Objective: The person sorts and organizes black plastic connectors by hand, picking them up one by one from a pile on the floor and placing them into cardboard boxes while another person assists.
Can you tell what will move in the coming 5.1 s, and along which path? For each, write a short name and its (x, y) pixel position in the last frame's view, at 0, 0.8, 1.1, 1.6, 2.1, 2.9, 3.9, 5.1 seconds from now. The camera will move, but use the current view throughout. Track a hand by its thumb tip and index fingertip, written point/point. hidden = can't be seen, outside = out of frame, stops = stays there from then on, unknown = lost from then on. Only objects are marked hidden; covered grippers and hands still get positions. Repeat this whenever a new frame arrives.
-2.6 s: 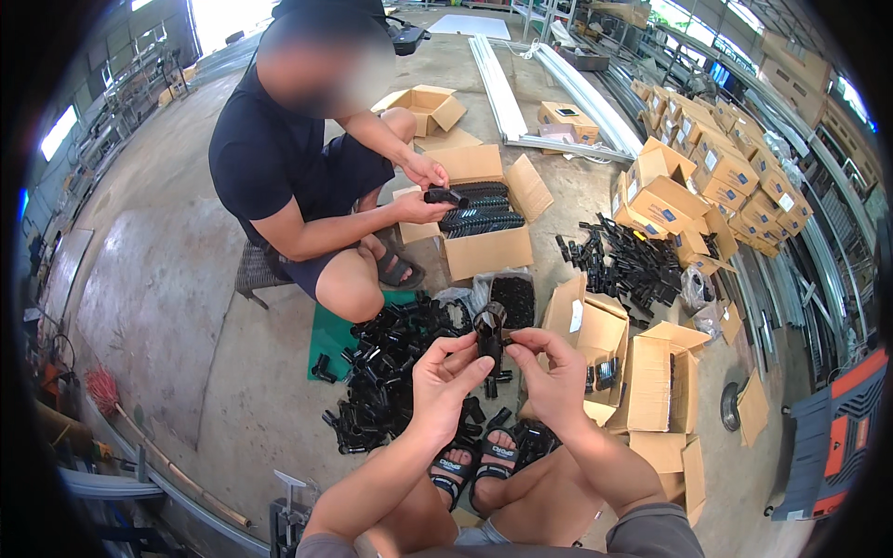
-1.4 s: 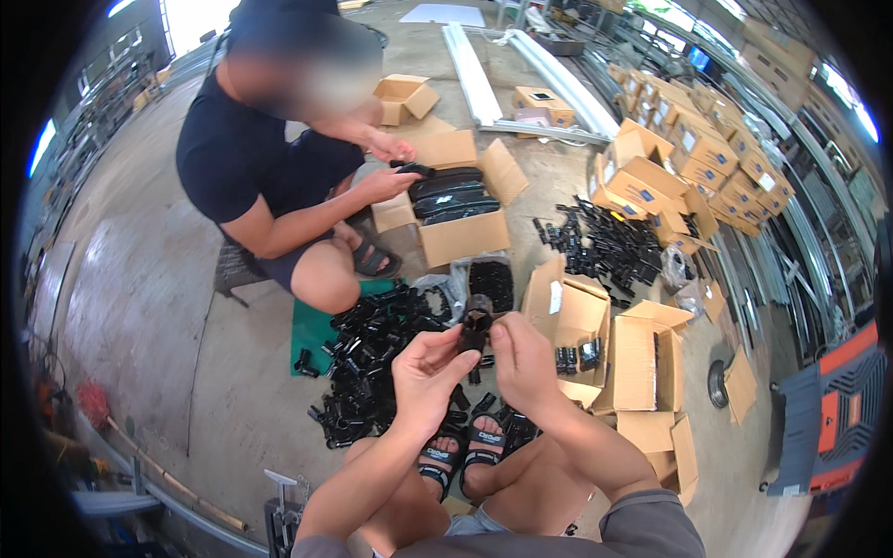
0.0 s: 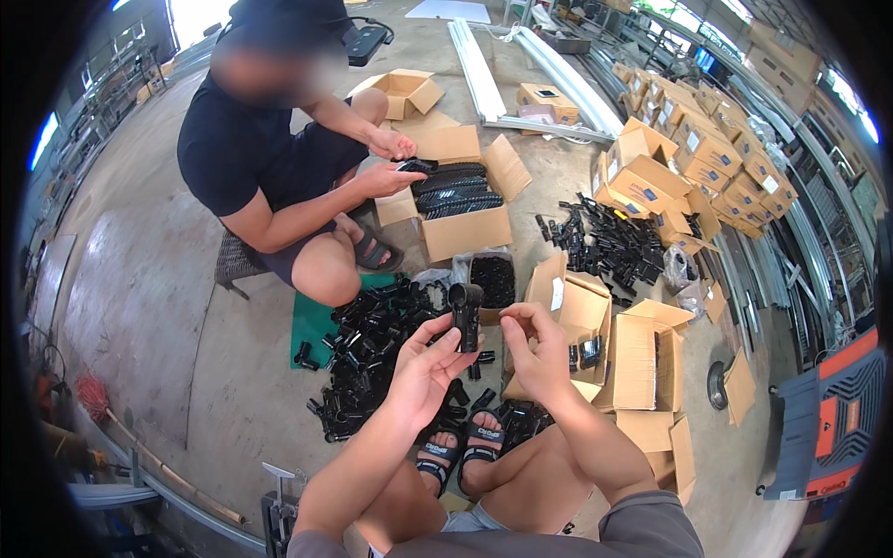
black T-shaped pipe connector: (466, 314) (537, 372) hidden hidden hidden hidden hidden hidden
black T-shaped pipe connector: (572, 357) (572, 357) (572, 357) (563, 349) (558, 325) (503, 339) (487, 332) (478, 317)
left hand: (452, 333)/(455, 317) (508, 412)/(504, 367) (490, 404)/(498, 366) (482, 405)/(487, 372) (504, 384)/(497, 346) (477, 352)/(473, 341) (489, 365)/(487, 335) (488, 374)/(484, 341)
right hand: (505, 319)/(506, 314) (524, 355)/(527, 355) (570, 390)/(580, 390) (567, 369)/(577, 368) (578, 353)/(569, 345) (479, 337)/(473, 337) (495, 332)/(494, 311) (494, 357)/(489, 320)

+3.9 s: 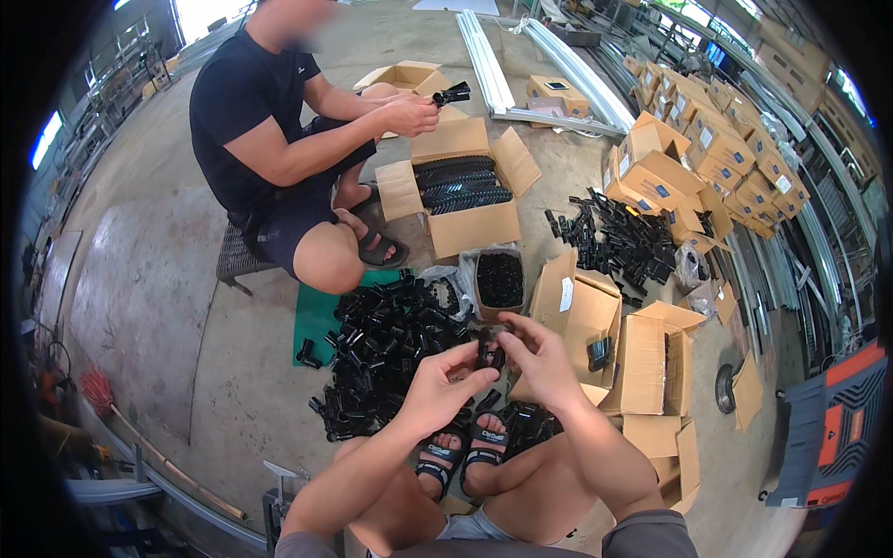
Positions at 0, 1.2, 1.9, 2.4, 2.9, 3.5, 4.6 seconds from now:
black T-shaped pipe connector: (490, 356) (483, 346) (486, 350) (479, 357) (447, 343) (425, 307) (414, 302)
left hand: (494, 374)/(493, 341) (493, 383)/(490, 348) (491, 388)/(493, 357) (484, 393)/(479, 354) (459, 375)/(453, 327) (414, 354)/(409, 310) (423, 349)/(408, 295)
right hand: (501, 339)/(501, 315) (499, 366)/(495, 327) (501, 374)/(497, 332) (494, 377)/(488, 343) (503, 307)/(494, 296) (508, 303)/(508, 304) (432, 327)/(433, 317)

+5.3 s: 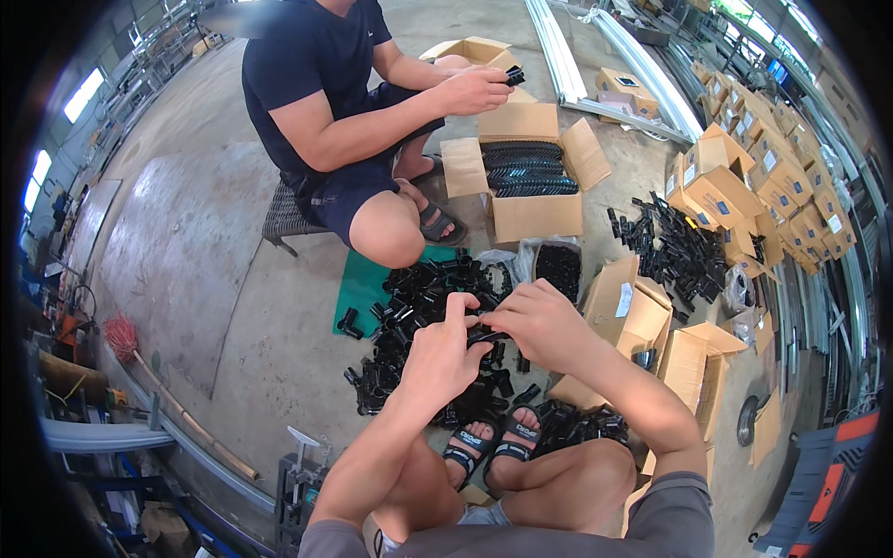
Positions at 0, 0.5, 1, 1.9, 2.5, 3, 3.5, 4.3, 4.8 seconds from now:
black T-shaped pipe connector: (481, 332) (466, 311) (459, 313) (459, 308) (478, 279) (520, 323) (542, 307) (534, 315) (540, 326)
left hand: (485, 346)/(472, 303) (463, 328)/(452, 308) (453, 336)/(446, 315) (458, 322)/(448, 307) (468, 296)/(466, 288) (516, 338)/(507, 319) (537, 333)/(528, 314) (531, 343)/(516, 325) (536, 353)/(522, 334)
right hand: (509, 329)/(493, 317) (517, 275)/(517, 273) (489, 285)/(491, 286) (493, 289)/(494, 287) (534, 300)/(530, 288) (547, 336)/(548, 321) (564, 326)/(561, 318) (554, 336)/(557, 326) (562, 339)/(563, 341)

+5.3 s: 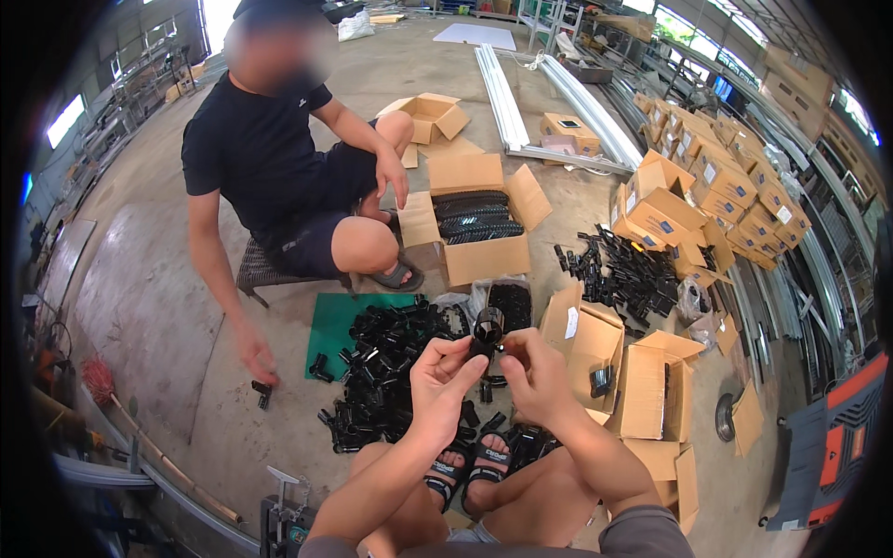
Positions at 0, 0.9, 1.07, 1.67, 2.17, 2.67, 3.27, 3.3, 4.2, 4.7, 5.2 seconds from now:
black T-shaped pipe connector: (486, 335) (494, 344) (506, 350) (579, 438) hidden hidden hidden hidden hidden hidden hidden
black T-shaped pipe connector: (600, 381) (600, 381) (600, 381) (600, 381) (600, 381) (596, 377) (604, 376) (601, 375) (564, 355) (503, 358) (499, 348)
left hand: (481, 362)/(471, 344) (489, 369)/(477, 352) (503, 378)/(493, 360) (520, 420)/(521, 385) (502, 411)/(505, 385) (495, 407)/(499, 383) unknown
right hand: (500, 358)/(508, 347) (513, 351)/(514, 349) (524, 342)/(516, 338) (564, 451)/(583, 452) (586, 386)/(593, 387) (584, 394)/(596, 385) (591, 392)/(599, 385) (591, 392)/(599, 385) (570, 374)/(570, 367) (521, 373)/(513, 350) (504, 356)/(513, 338)

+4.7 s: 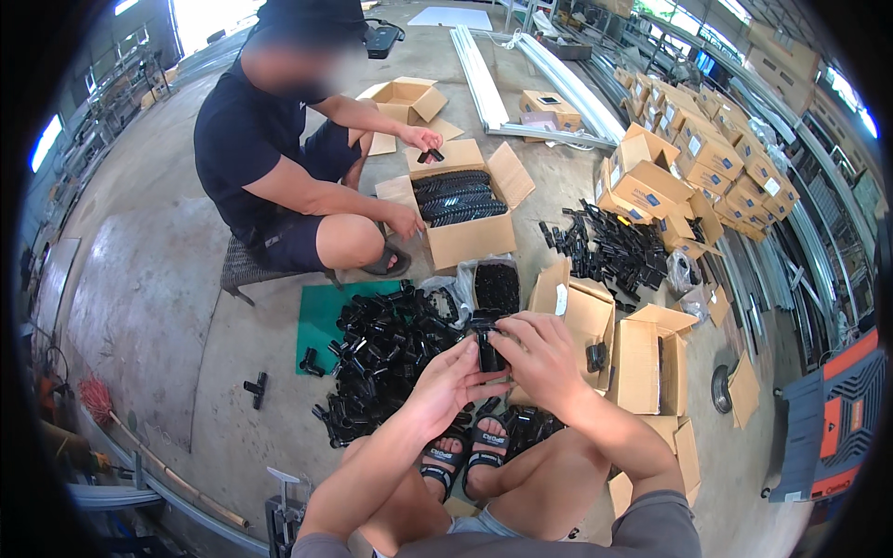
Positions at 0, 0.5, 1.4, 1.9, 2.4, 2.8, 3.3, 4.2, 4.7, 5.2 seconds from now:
black T-shaped pipe connector: (487, 345) (476, 334) (490, 335) (485, 328) (473, 325) (451, 292) (458, 287) (443, 287) (435, 351) (402, 388)
left hand: (475, 342)/(496, 336) (491, 358)/(477, 323) (497, 371)/(493, 337) (495, 380)/(489, 343) (473, 383)/(468, 348) (444, 369)/(432, 308) (443, 372)/(442, 323) (435, 362)/(421, 299) (454, 390)/(444, 325) (456, 382)/(436, 346)
right hand: (510, 357)/(499, 334) (491, 340)/(499, 320) (506, 338)/(492, 317) (502, 358)/(502, 311) (499, 354)/(495, 313) (514, 289)/(514, 285) (502, 307)/(501, 309) (460, 317)/(455, 308) (463, 367)/(456, 362) (474, 369)/(454, 357)

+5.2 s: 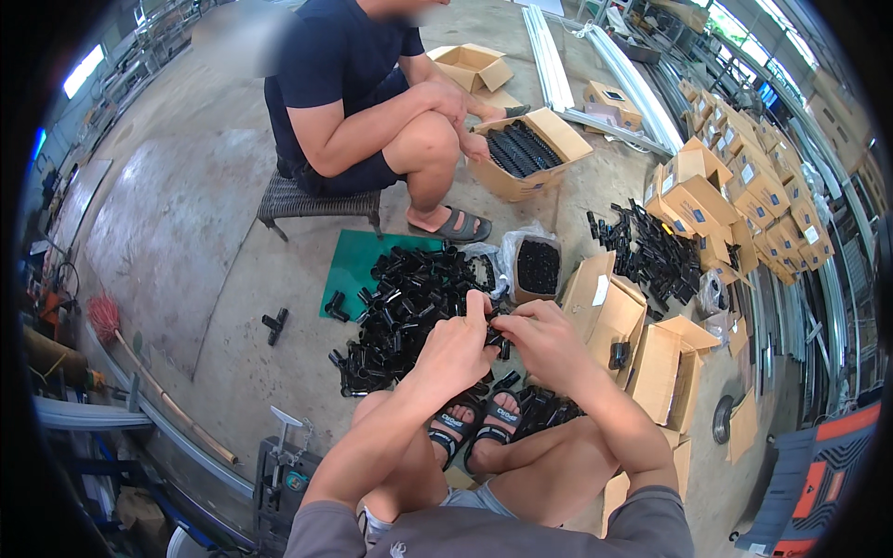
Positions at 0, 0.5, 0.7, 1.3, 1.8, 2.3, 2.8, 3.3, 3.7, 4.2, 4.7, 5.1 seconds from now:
black T-shaped pipe connector: (494, 333) (497, 331) (488, 328) (495, 323) (512, 298) (526, 302) (530, 297) (538, 299) (532, 309) (531, 306) (451, 259) (432, 261)
left hand: (494, 348)/(482, 308) (495, 348)/(484, 311) (492, 346)/(481, 310) (499, 343)/(485, 308) (505, 321)/(496, 295) (519, 319)/(513, 298) (517, 316)/(512, 293) (525, 328)/(522, 302) (520, 337)/(518, 308) (521, 331)/(519, 307) (440, 270)/(441, 260) (426, 278)/(415, 260)
right hand: (517, 338)/(501, 322) (506, 335)/(501, 325) (504, 332)/(500, 323) (511, 323)/(509, 304) (530, 291)/(526, 274) (542, 296)/(543, 277) (547, 312)/(551, 272) (551, 315)/(557, 273) (546, 320)/(547, 279) (543, 316)/(545, 277) (541, 240)/(537, 236) (482, 285)/(481, 285)

